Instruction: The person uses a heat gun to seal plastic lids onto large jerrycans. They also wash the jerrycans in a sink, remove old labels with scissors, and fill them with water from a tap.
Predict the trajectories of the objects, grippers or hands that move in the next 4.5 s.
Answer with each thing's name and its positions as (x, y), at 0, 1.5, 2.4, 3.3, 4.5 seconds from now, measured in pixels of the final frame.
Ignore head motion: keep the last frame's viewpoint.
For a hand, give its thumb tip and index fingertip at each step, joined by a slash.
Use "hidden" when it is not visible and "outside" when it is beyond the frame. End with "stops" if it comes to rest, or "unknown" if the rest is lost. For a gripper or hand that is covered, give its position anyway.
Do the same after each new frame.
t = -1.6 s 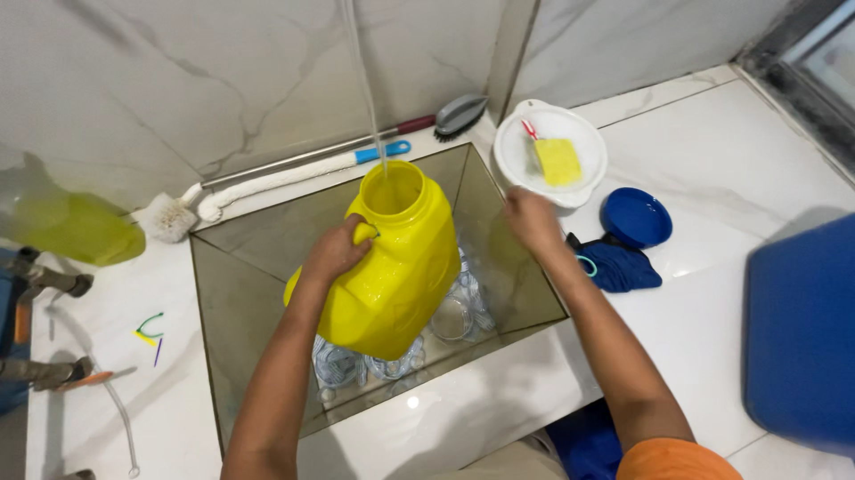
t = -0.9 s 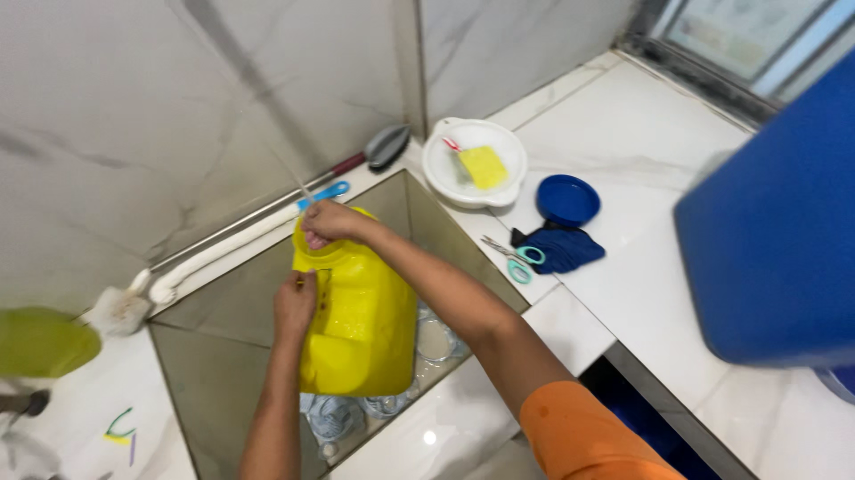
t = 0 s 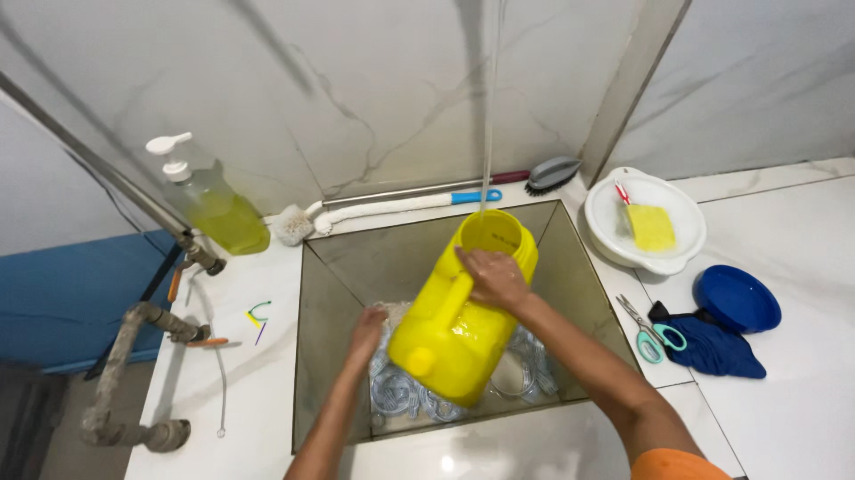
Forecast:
yellow jerrycan: (461, 309) (458, 232) (445, 299) (464, 311) (361, 289)
left hand: (383, 312)/(388, 313) (421, 124)/(422, 101) (397, 244)/(375, 220) (453, 298)/(440, 282) (305, 297)/(294, 304)
right hand: (459, 278)/(454, 241) (486, 261)/(469, 249) (483, 245)/(490, 213) (469, 196)/(465, 210) (449, 256)/(442, 263)

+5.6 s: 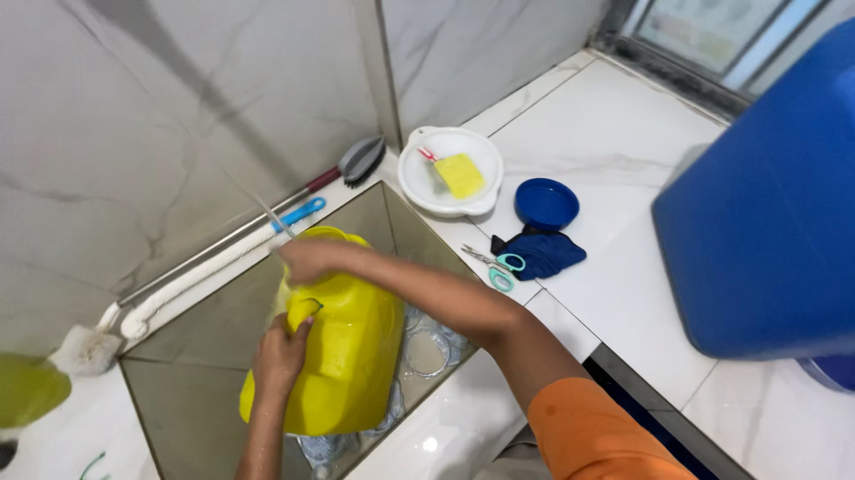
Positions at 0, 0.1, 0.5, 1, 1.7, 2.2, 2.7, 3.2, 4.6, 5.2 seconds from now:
yellow jerrycan: (331, 340) (344, 334) (294, 333) (226, 263) (219, 282) (431, 253) outside outside outside outside
left hand: (307, 321)/(289, 317) (312, 309)/(298, 307) (113, 417)/(115, 406) (107, 422)/(131, 408) (178, 334)/(183, 310) (351, 336)/(349, 306) outside outside outside outside
right hand: (292, 282)/(279, 260) (320, 312)/(288, 271) (268, 278)/(243, 234) (343, 237)/(334, 227) (333, 287)/(316, 271) (523, 278)/(496, 254) outside outside outside outside

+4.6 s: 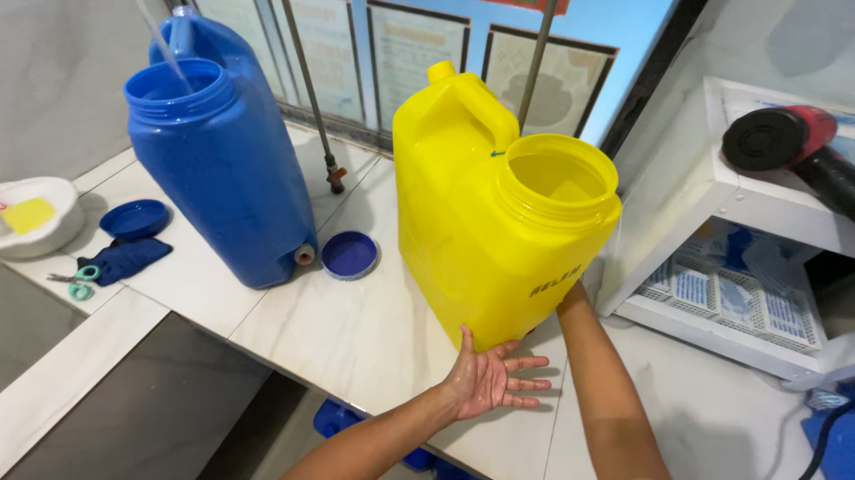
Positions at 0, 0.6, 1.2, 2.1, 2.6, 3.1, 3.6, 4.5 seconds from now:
yellow jerrycan: (497, 220) (496, 220) (486, 222) (334, 192) stops
blue round lid: (135, 219) (135, 219) (135, 219) (118, 224) outside outside (263, 336) (497, 403)
purple lid with plastic seal band: (349, 255) (349, 255) (349, 255) (349, 255) (349, 255) (349, 255) (349, 255) (302, 302)
left hand: (460, 321)/(518, 339) (436, 328)/(451, 337) (454, 168)/(453, 146) (136, 238)/(145, 238) outside outside (283, 332)/(300, 311) (306, 323)/(310, 317)
right hand: (552, 209)/(525, 211) (562, 196)/(541, 193) (532, 353)/(532, 350) (146, 326)/(136, 322) (55, 343)/(48, 344) (63, 345)/(54, 332) (290, 369)/(298, 349) (356, 228)/(362, 217)

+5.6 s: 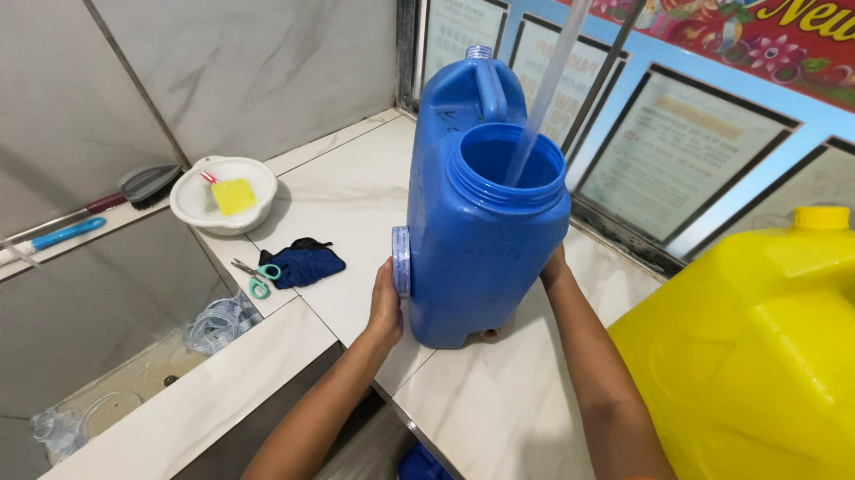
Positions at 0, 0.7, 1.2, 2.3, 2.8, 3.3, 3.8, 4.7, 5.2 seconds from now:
purple lid with plastic seal band: (401, 261) (397, 105) (456, 81) (460, 91) (468, 90) (478, 92) stops
left hand: (388, 261)/(398, 259) (365, 97)/(405, 90) (436, 79)/(447, 69) (435, 87)/(455, 78) (454, 99)/(451, 75) (469, 103)/(458, 75) (468, 106)/(456, 77) stops
right hand: (523, 209)/(528, 194) (513, 201)/(520, 184) (510, 201)/(517, 182) (508, 217)/(515, 199) (513, 226)/(520, 208) (535, 250)/(542, 222) (513, 242)/(519, 228) (502, 216)/(505, 202) (502, 213)/(505, 199)

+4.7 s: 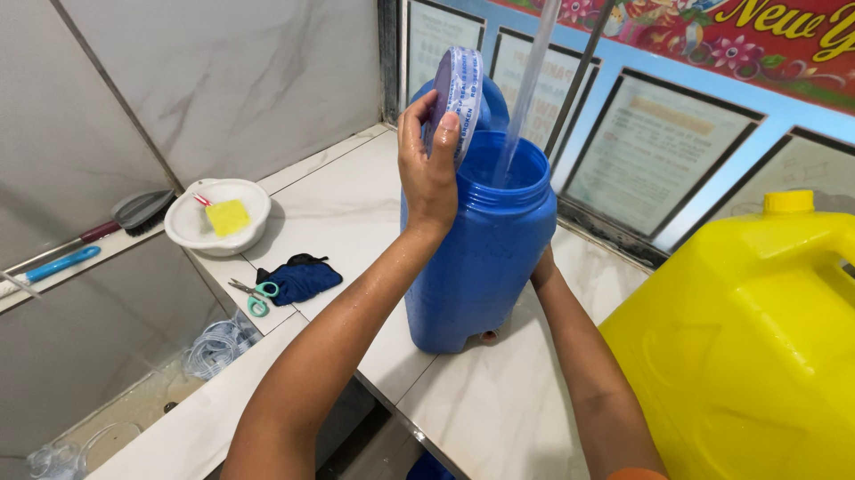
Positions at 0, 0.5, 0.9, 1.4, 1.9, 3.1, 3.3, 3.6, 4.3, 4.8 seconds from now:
purple lid with plastic seal band: (457, 104) (459, 104) (463, 104) (464, 102) (461, 104) (477, 114) (506, 126) (519, 169) (532, 178) (515, 163)
left hand: (448, 118)/(435, 94) (451, 119)/(436, 94) (455, 120)/(440, 93) (456, 117)/(441, 93) (453, 119)/(438, 95) (477, 133)/(459, 99) (525, 155)/(497, 112) (553, 205)/(542, 168) (497, 174)/(496, 146) (582, 208)/(592, 183)
right hand: (492, 221)/(494, 208) (491, 218)/(494, 205) (487, 211)/(490, 197) (506, 235)/(509, 221) (512, 249)/(522, 228) (524, 277)/(547, 253) (547, 222)/(561, 203) (559, 152)/(532, 141) (570, 164)/(556, 145) (610, 229)/(604, 201)

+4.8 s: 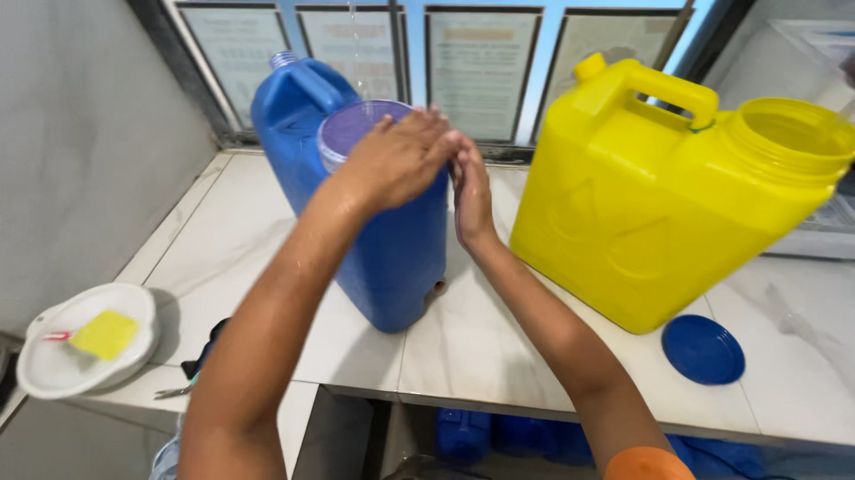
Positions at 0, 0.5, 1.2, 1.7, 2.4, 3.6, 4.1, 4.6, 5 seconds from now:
small printed plastic seal sleeve: hidden hidden hidden hidden (772, 214) (819, 217) (765, 190) (518, 83) (562, 64)
red and black heat gun: hidden outside outside outside outside outside (854, 62) outside outside
left hand: (441, 145)/(437, 121) (387, 198)/(375, 211) (724, 308)/(718, 299) (734, 296)/(726, 291) (767, 283)/(758, 276) (829, 213)/(811, 219) (759, 202)/(746, 203) (520, 64)/(512, 69) (578, 43)/(575, 46)
right hand: (470, 152)/(454, 132) (627, 283)/(608, 279) (773, 213)/(767, 204) (767, 211)/(757, 205) (772, 212)/(767, 211) (819, 217)/(816, 214) (809, 103)/(826, 78) outside outside

